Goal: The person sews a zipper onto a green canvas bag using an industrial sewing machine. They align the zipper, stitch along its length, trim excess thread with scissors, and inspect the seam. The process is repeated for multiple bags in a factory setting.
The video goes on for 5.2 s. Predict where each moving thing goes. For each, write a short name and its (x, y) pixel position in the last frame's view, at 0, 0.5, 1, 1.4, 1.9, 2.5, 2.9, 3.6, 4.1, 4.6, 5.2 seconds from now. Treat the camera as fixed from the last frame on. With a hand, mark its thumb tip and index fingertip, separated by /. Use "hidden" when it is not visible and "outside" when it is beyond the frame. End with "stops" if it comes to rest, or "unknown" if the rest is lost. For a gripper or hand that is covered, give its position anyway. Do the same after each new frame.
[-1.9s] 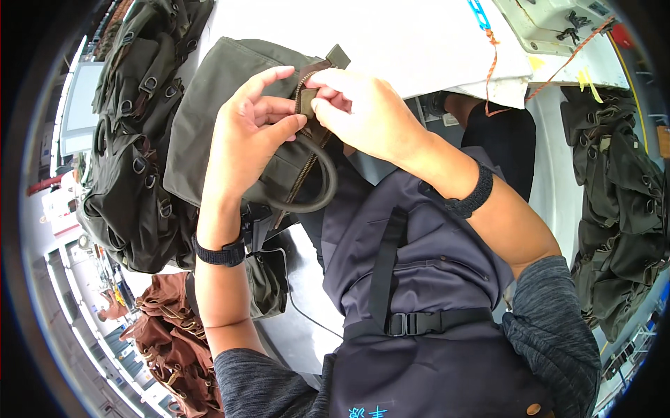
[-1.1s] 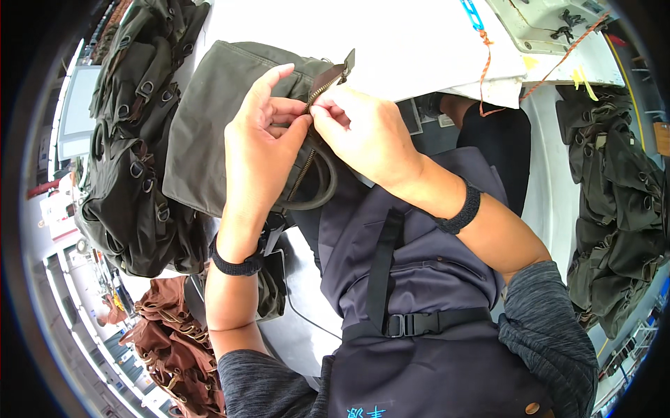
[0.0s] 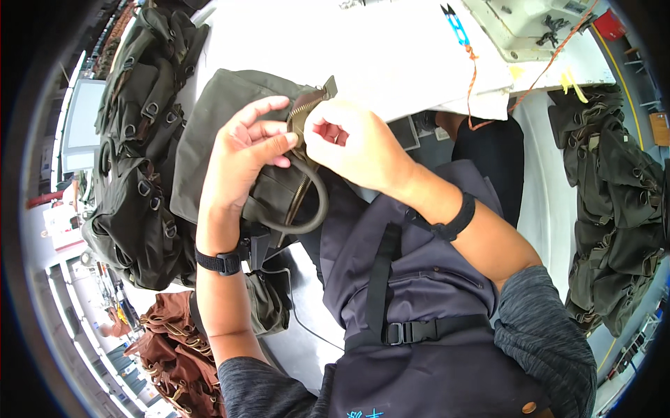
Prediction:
green canvas bag with zipper: (251, 155) (243, 158) (236, 159) (230, 164) (225, 163) (244, 158) (248, 160) (276, 159) stops
blue thread snips: (456, 27) (456, 27) (456, 27) (456, 27) (456, 27) (456, 27) (423, 62) (340, 135) (338, 136) stops
left hand: (291, 136)/(285, 104) (290, 157)/(292, 135) (272, 151)/(278, 125) (273, 153)/(280, 129) (281, 152)/(290, 133) (286, 139)/(292, 131) (298, 140)/(304, 124) (298, 114)/(310, 122) stops
right hand: (308, 144)/(315, 139) (310, 149)/(319, 138) (332, 115)/(327, 83) (298, 143)/(296, 126) (287, 146)/(278, 136) (435, 45)/(435, 24) (426, 69)/(414, 58) (330, 150)/(348, 133) stops

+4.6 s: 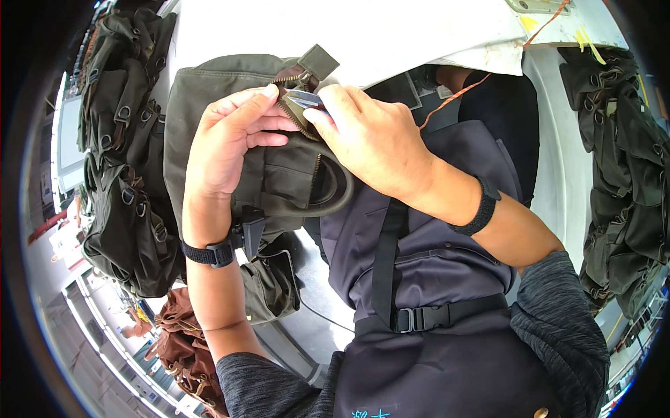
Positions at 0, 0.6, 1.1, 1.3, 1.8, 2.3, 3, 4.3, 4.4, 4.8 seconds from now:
blue thread snips: (317, 103) (317, 101) (316, 103) (317, 101) (395, 52) outside stops
left hand: (267, 90)/(288, 95) (269, 89)/(288, 94) (271, 88)/(293, 95) (275, 85)/(296, 92) (278, 91)/(298, 98) (269, 84)/(295, 84) (307, 104)/(316, 66) (302, 89)/(297, 87) (297, 91)/(292, 92) (303, 110)/(302, 94)
right hand: (313, 120)/(335, 109) (315, 117)/(333, 104) (313, 116)/(331, 108) (314, 114)/(332, 106) (369, 52)/(378, 34) (378, 76)/(390, 58) (379, 76)/(381, 83) (354, 76)/(347, 96) stops

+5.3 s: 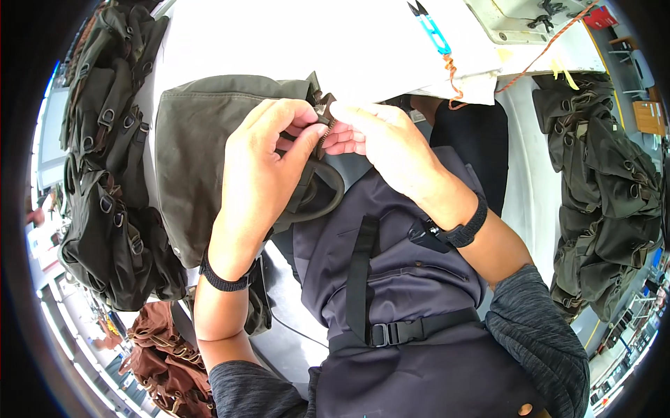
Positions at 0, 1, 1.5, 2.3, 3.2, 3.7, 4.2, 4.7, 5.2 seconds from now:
green canvas bag with zipper: (241, 162) (241, 164) (246, 162) (240, 165) (265, 186) (273, 179) (270, 200) (254, 212) (246, 214)
left hand: (316, 130)/(311, 116) (306, 128)/(305, 123) (249, 118)/(247, 112) (286, 128)/(284, 119) (248, 161)/(228, 169) (160, 124)/(155, 115) (290, 181)/(306, 143) (269, 196)/(268, 186) (265, 194)/(246, 174)
right hand: (342, 106)/(324, 117) (331, 104)/(315, 122) (335, 111)/(319, 118) (326, 125)/(330, 145) (341, 153)/(377, 173) (355, 143)/(377, 161) (340, 188)/(335, 171) (302, 190)/(299, 177) (291, 199)/(297, 191)

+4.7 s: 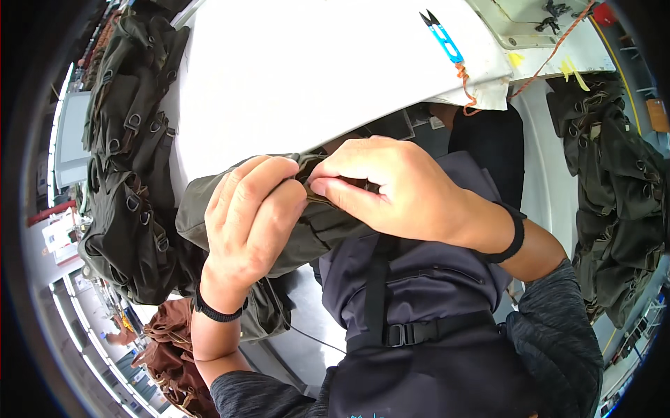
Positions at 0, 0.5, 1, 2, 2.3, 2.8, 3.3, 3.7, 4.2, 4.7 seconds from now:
green canvas bag with zipper: (281, 212) (273, 214) (275, 216) (276, 221) (271, 225) (165, 94) (215, 36) (231, 30) (228, 33) (215, 29)
left hand: (295, 197)/(294, 188) (291, 196)/(274, 177) (297, 198)/(275, 191) (306, 193)/(282, 172) (226, 206)/(198, 218) (120, 47)/(99, 37) (250, 1)/outside (252, 7)/outside (256, 60)/(276, 64) (201, 17)/outside
right hand: (326, 192)/(323, 180) (316, 200)/(321, 193) (334, 129)/(341, 128) (338, 195)/(327, 169) (274, 183)/(273, 174) (226, 30)/(229, 46) (301, 15)/(300, 15) (291, 0)/(298, 5) (284, 22)/(276, 28) (308, 42)/(311, 9)

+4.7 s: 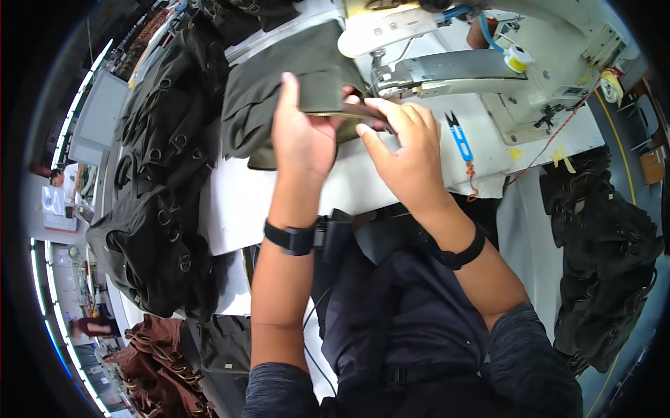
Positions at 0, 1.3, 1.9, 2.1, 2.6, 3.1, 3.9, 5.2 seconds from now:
green canvas bag with zipper: (291, 94) (316, 81) (303, 94) (301, 89) (310, 80) (307, 85) (318, 91) (325, 84)
left hand: (280, 76)/(320, 71) (321, 54)/(351, 35) (324, 74)/(352, 56) (331, 65)/(361, 51) (338, 61)/(369, 48) (358, 76)/(367, 67) (375, 89)/(367, 65) (388, 179)/(376, 175)
right hand: (364, 132)/(372, 104) (413, 92)/(409, 70) (391, 90)/(403, 76) (390, 64)/(410, 62) (384, 48)/(392, 49) (395, 54)/(403, 49) (400, 58)/(412, 46) (394, 60)/(406, 45)

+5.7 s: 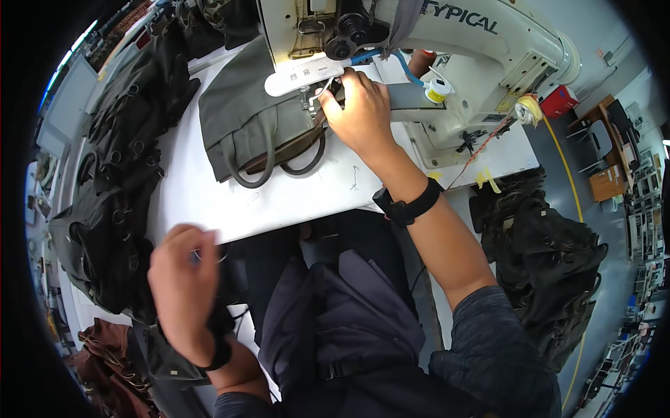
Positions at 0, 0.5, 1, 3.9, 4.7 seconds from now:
left hand: (211, 239)/(206, 245) (330, 166)/(316, 140) (331, 151)/(334, 153) (283, 139)/(301, 120) (284, 139)/(304, 118)
right hand: (322, 95)/(335, 80) (317, 91)/(329, 77) (321, 92)/(335, 78) (586, 58)/(587, 58) (321, 97)/(335, 98)

